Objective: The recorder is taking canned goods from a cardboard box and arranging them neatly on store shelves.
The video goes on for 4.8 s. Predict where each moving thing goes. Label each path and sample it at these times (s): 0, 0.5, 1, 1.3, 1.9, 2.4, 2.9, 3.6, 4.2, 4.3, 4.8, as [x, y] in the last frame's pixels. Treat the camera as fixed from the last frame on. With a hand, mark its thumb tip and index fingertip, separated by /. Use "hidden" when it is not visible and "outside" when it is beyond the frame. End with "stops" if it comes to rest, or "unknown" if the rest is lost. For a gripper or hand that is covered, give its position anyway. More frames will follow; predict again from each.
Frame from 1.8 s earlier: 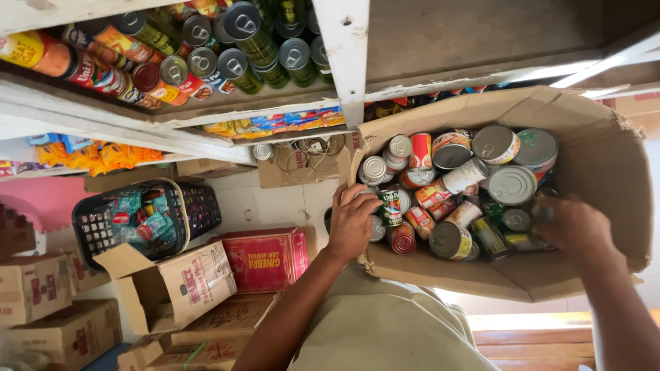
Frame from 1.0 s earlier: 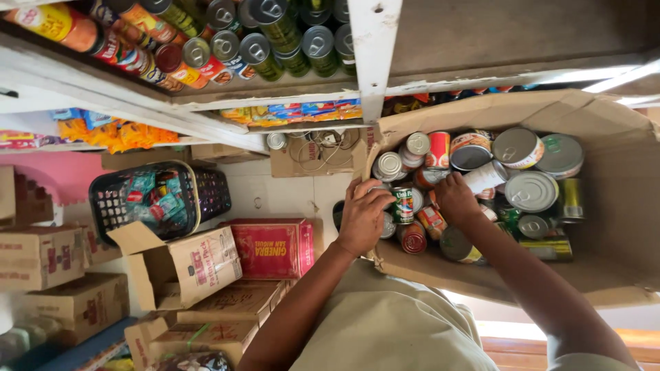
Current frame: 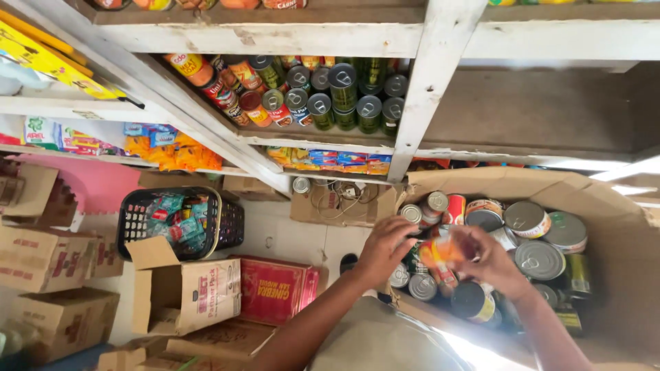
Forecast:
yellow-orange CDO meat loaf can: [445, 250] [393, 211] [343, 173] [316, 145] outside outside outside outside outside outside outside
left hand: [413, 242]/[416, 227] [395, 233]/[387, 189] [348, 191]/[344, 163] [291, 153]/[328, 144] [234, 8]/outside outside outside outside outside outside outside
right hand: [452, 269]/[451, 233] [413, 213]/[410, 168] [379, 157]/[364, 143] [361, 130]/[349, 117] [303, 23]/outside outside outside outside outside outside outside

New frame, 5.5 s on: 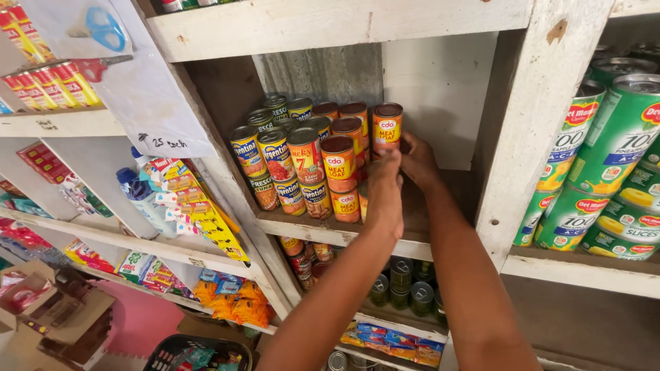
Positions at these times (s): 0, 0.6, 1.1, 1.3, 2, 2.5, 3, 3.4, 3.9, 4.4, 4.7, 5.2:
yellow-orange CDO meat loaf can: [387, 129] [387, 129] [387, 129] [386, 130] [382, 135] [383, 135] [384, 134] [383, 134] [383, 135] [388, 133] [397, 131] [393, 154]
left hand: [391, 154]/[393, 150] [415, 238]/[416, 219] [410, 221]/[419, 208] [395, 132]/[398, 118] [379, 136]/[385, 110] [383, 135]/[385, 109] [384, 135]/[387, 109] [383, 136]/[386, 110] [384, 137]/[387, 107] [398, 124]/[388, 96] [399, 111]/[394, 106] [394, 115]/[402, 106]
right hand: [387, 154]/[389, 138] [380, 153]/[383, 138] [381, 155]/[384, 141] [385, 155]/[384, 145] [398, 159]/[387, 144] [390, 167]/[385, 149] [383, 160]/[383, 146] [382, 159]/[383, 145] [388, 160]/[384, 147] [413, 141]/[406, 127] [443, 118]/[436, 103] [439, 157]/[439, 149]

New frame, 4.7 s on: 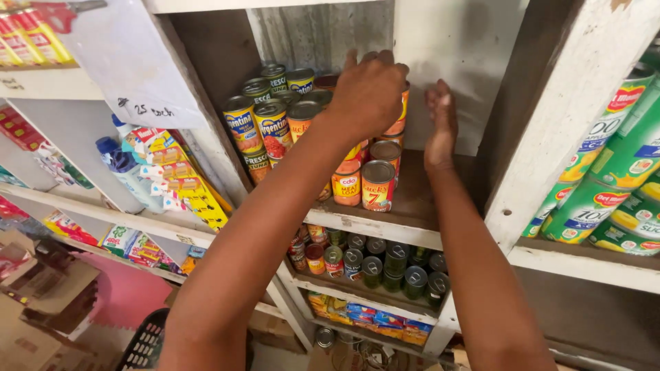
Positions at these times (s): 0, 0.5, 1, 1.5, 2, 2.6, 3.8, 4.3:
yellow-orange CDO meat loaf can: [398, 109] [383, 137] stops
left hand: [401, 87]/[397, 81] [396, 91]/[405, 81] outside/[487, 365] outside outside outside outside outside
right hand: [447, 97]/[440, 81] [440, 140]/[440, 131] [552, 368]/[546, 347] outside outside outside outside outside

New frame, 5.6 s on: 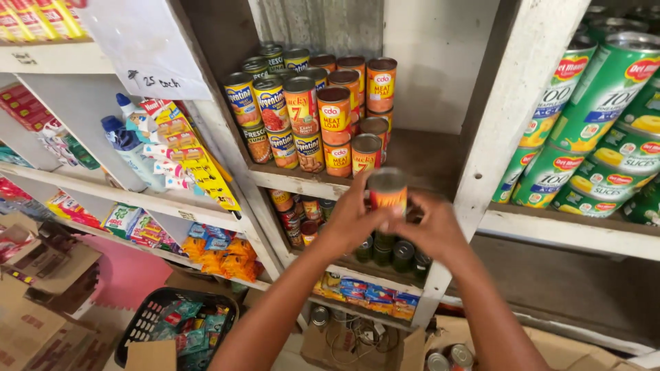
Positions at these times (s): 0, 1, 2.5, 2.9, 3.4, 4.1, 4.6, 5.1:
red-orange Lucky 7 can: [388, 196] [379, 110] [372, 115] stops
left hand: [396, 208]/[380, 171] [389, 98]/[379, 79] [378, 106]/[369, 77] [375, 107]/[370, 78] [379, 110]/[369, 78] [374, 104]/[367, 78] [378, 106]/[366, 77] [373, 111]/[365, 79]
right hand: [386, 224]/[391, 200] [368, 119]/[378, 107] [383, 140]/[382, 121] [388, 131]/[381, 122] [387, 125]/[379, 124] [386, 130]/[380, 122] [383, 128]/[378, 122] [373, 139]/[374, 124]

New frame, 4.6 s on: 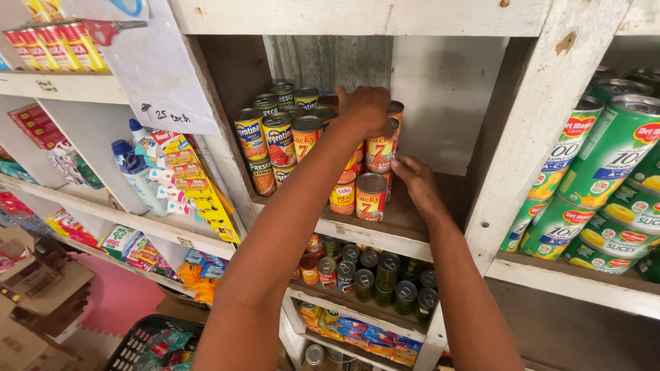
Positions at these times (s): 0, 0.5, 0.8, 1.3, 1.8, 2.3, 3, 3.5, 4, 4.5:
left hand: [392, 141]/[381, 111] [386, 145]/[380, 114] [389, 142]/[380, 113] [387, 142]/[378, 113] [385, 140]/[377, 111] [383, 143]/[375, 112] [381, 141]/[378, 109] [381, 142]/[384, 108] [423, 218]/[428, 198] outside
right hand: [395, 162]/[389, 154] [384, 172]/[386, 157] [386, 168]/[387, 155] [387, 165]/[389, 155] [386, 165]/[388, 154] [389, 165]/[388, 153] [381, 169]/[384, 153] [389, 166]/[391, 152] [412, 272]/[417, 249] outside

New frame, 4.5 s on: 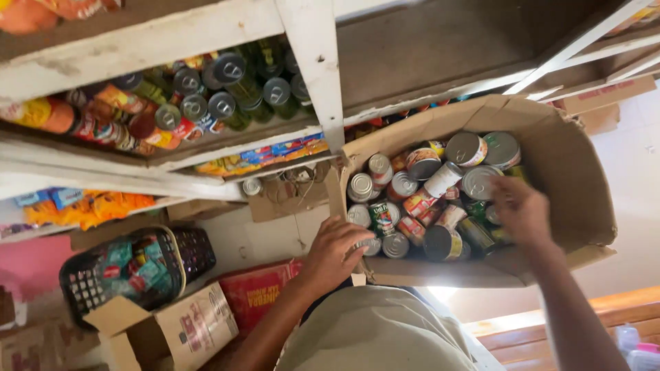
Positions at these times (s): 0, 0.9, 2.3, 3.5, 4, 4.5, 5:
red-orange Lucky 7 can: [418, 203] [411, 212] [358, 202] [108, 64] outside outside outside
left hand: [365, 248]/[368, 235] [332, 279]/[332, 263] [320, 232]/[318, 210] [176, 119]/[83, 62] [78, 30]/outside [39, 33]/outside [60, 47]/outside
right hand: [490, 193]/[488, 180] [423, 216]/[408, 207] [379, 189]/[380, 166] [163, 100]/[152, 56] outside outside outside

